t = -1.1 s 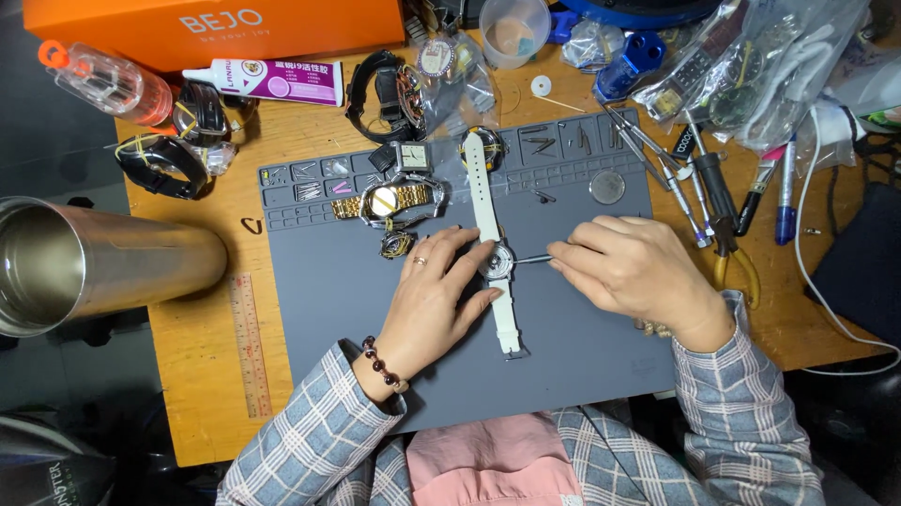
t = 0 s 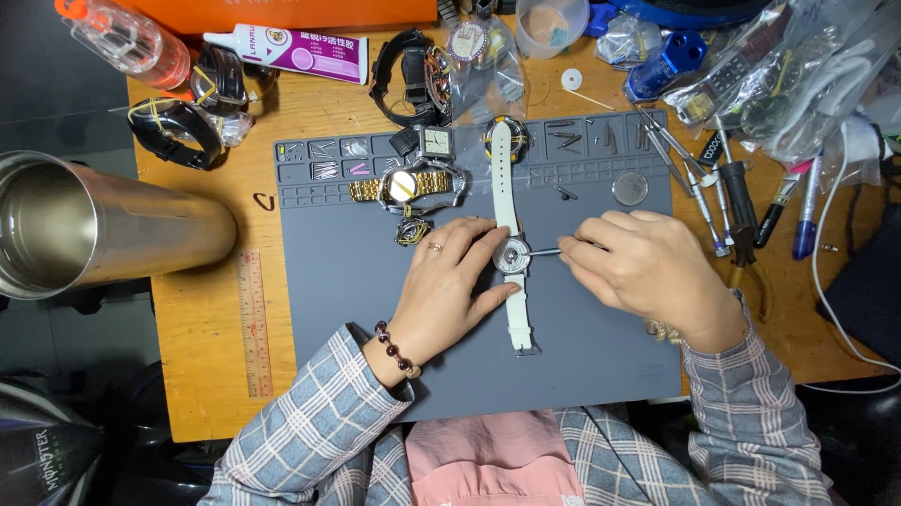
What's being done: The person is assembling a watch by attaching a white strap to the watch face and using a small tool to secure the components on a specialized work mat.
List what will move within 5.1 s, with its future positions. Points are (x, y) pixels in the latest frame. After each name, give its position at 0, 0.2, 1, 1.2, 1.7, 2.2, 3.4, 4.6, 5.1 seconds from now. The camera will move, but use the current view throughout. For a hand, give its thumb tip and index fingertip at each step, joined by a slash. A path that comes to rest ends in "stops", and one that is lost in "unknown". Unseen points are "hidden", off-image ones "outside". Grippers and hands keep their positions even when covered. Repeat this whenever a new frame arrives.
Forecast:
black-handled metal tweezers: (559, 250) (557, 252) (567, 251) (567, 250) (570, 249) (573, 249) (574, 249) (697, 152) (673, 151)
white plastic watch spacer ring: (514, 254) (514, 254) (514, 254) (514, 254) (514, 254) (514, 254) (516, 257) (635, 186) (635, 186)
left hand: (513, 288)/(504, 232) (515, 289)/(507, 233) (510, 285)/(504, 250) (510, 286)/(503, 251) unknown
right hand: (571, 252)/(574, 252) (564, 254)/(571, 253) (572, 251)/(572, 252) (571, 253)/(571, 251) (568, 252)/(566, 249) (567, 254)/(563, 251) (566, 253)/(559, 252) (682, 177)/(675, 177) (663, 179)/(655, 180)

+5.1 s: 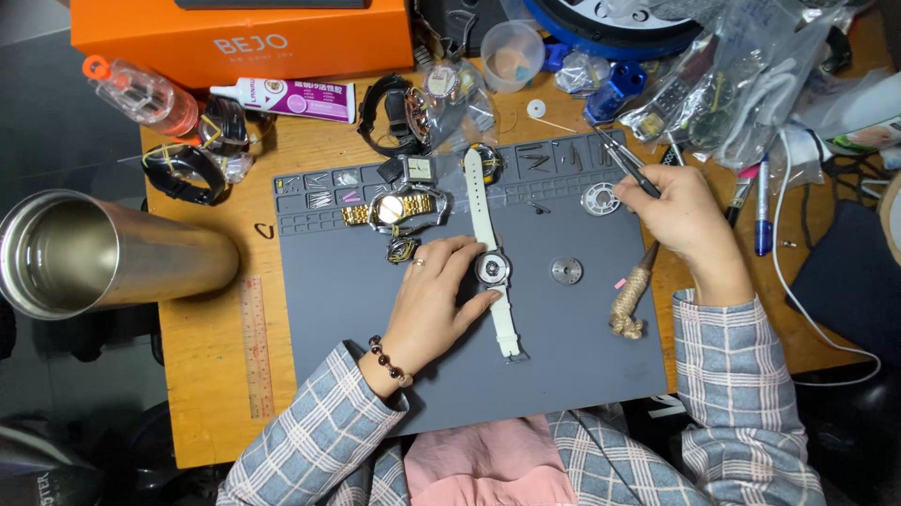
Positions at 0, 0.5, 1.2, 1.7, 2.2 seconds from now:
black-handled metal tweezers: (629, 164) (578, 217) (518, 267) (517, 269) (518, 261)
left hand: (491, 296)/(481, 248) (492, 293)/(481, 247) (489, 294)/(482, 254) (488, 295)/(481, 254) (483, 279)/(484, 255)
right hand: (623, 190)/(617, 190) (567, 221)/(561, 209) (527, 266)/(540, 272) (526, 270)/(532, 273) (528, 263)/(531, 265)

